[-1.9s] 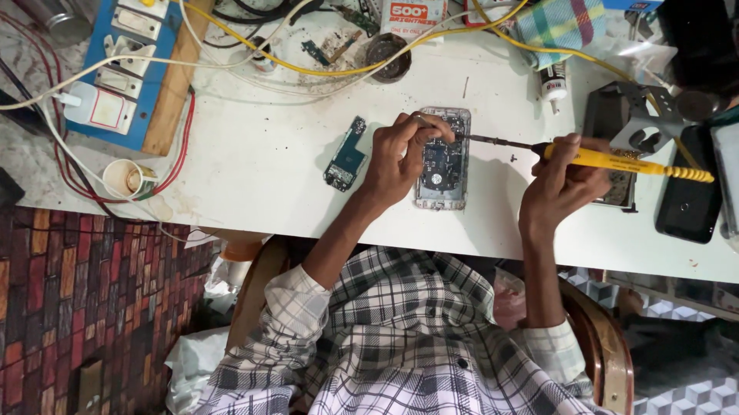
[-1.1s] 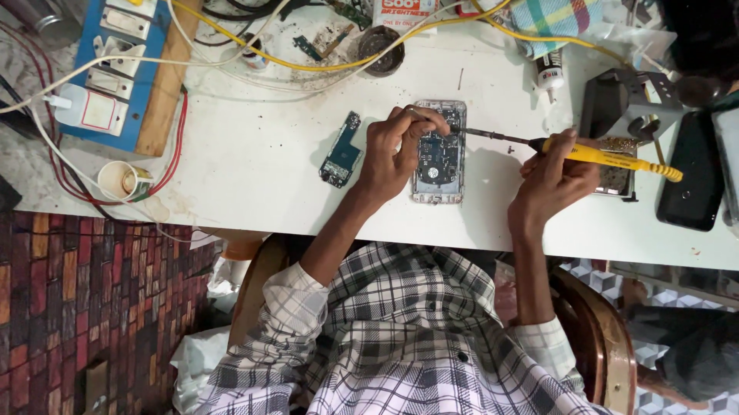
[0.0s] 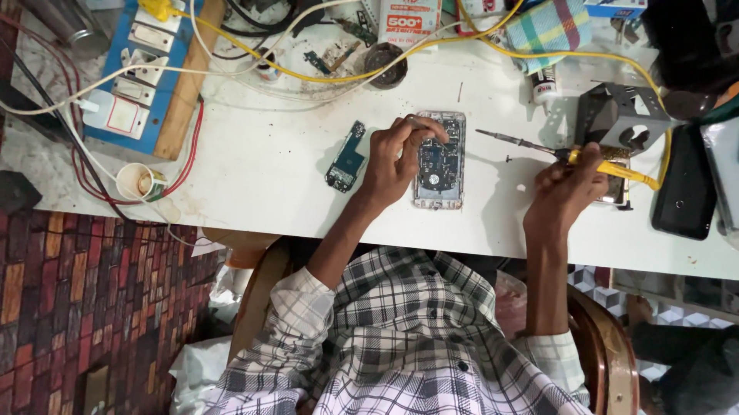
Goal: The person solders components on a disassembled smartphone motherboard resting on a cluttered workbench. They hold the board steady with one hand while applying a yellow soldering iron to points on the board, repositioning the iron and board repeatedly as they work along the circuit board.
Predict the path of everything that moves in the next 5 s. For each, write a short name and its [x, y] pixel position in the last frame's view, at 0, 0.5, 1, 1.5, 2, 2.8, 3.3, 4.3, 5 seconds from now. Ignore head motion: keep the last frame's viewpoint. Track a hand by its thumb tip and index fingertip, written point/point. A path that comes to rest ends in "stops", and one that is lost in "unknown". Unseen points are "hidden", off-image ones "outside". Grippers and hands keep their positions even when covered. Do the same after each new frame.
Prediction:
yellow soldering iron: [574, 157] [575, 175] [575, 175] [573, 171] stops
right hand: [600, 139]/[578, 160] [593, 157]/[580, 170] [583, 157]/[571, 166] [585, 154]/[578, 164] [582, 155]/[572, 165] [582, 152]/[570, 162] stops

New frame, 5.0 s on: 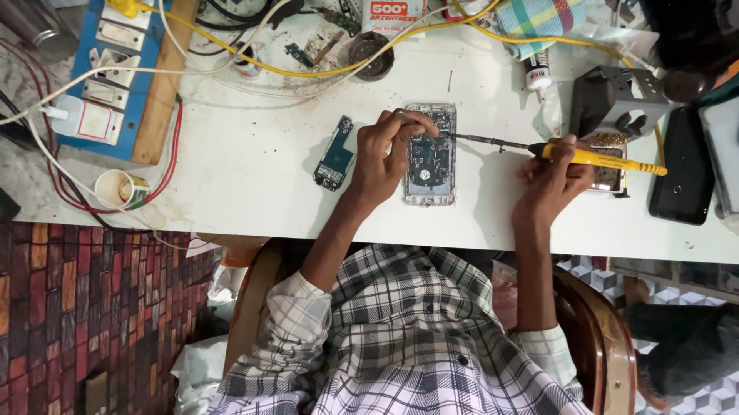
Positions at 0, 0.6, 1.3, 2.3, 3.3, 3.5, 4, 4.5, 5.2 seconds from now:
yellow soldering iron: [565, 153] [563, 154] [564, 155] [564, 158] [558, 153] [561, 155] [564, 154] [558, 149] [618, 152]
left hand: [411, 127]/[427, 129] [413, 125]/[427, 127] [413, 124]/[428, 130] [409, 130]/[426, 132] [411, 125]/[426, 129] [410, 123]/[428, 131] [408, 123]/[427, 127] [404, 119]/[420, 123] [403, 111]/[418, 119]
right hand: [576, 132]/[576, 147] [576, 134]/[571, 147] [576, 136]/[568, 150] [575, 144]/[564, 154] [563, 138]/[552, 151] [569, 139]/[553, 155] [575, 140]/[564, 152] [562, 139]/[549, 141] outside

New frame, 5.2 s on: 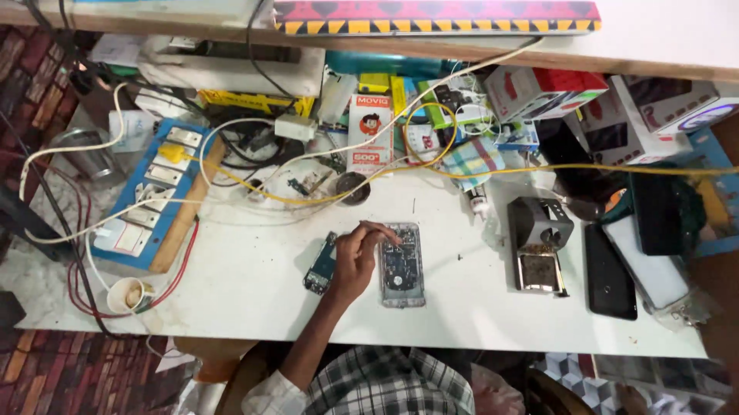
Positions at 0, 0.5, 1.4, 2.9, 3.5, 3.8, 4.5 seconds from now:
yellow soldering iron: [546, 262] [584, 264] [506, 270] [515, 275] [498, 265] [505, 264] [497, 274]
thin metal tweezers: [379, 231] [369, 240] [369, 243] [383, 244] [375, 240] [372, 242] [374, 250]
left hand: [377, 230]/[390, 236] [368, 239]/[382, 244] [372, 244]/[384, 243] [384, 246]/[396, 247] [374, 243]/[387, 243] [374, 246]/[383, 247] [376, 252]/[388, 253]
right hand: [719, 231]/[700, 239] [613, 258]/[586, 257] [523, 268]/[507, 266] [527, 267]/[509, 274] [506, 256]/[504, 258] [514, 254]/[503, 260] [503, 262]/[494, 271]

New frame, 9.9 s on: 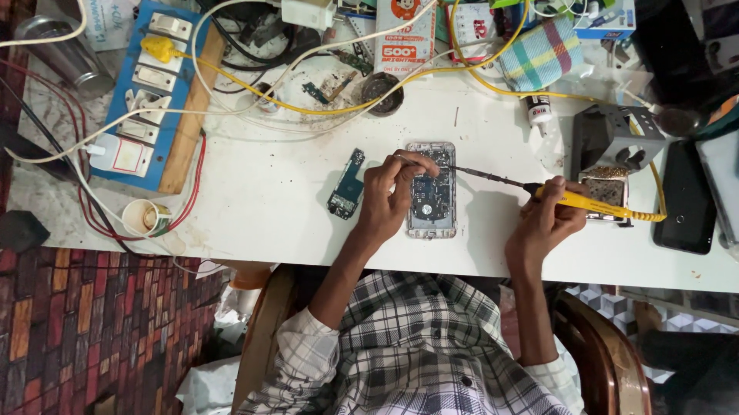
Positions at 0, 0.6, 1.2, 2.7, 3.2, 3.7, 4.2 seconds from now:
thin metal tweezers: [412, 163] [411, 162] [412, 165] [406, 147] [399, 153] [409, 154] [414, 151]
left hand: [412, 166]/[427, 168] [411, 165]/[426, 166] [410, 165]/[427, 168] [408, 144]/[419, 141] [395, 146]/[408, 147] [404, 154]/[418, 154] [415, 148]/[419, 145]
right hand: [560, 181]/[549, 192] [568, 185]/[566, 190] [564, 180]/[568, 188] [571, 174]/[561, 183] [571, 174]/[556, 184] [565, 177]/[549, 187] [576, 183]/[553, 187]

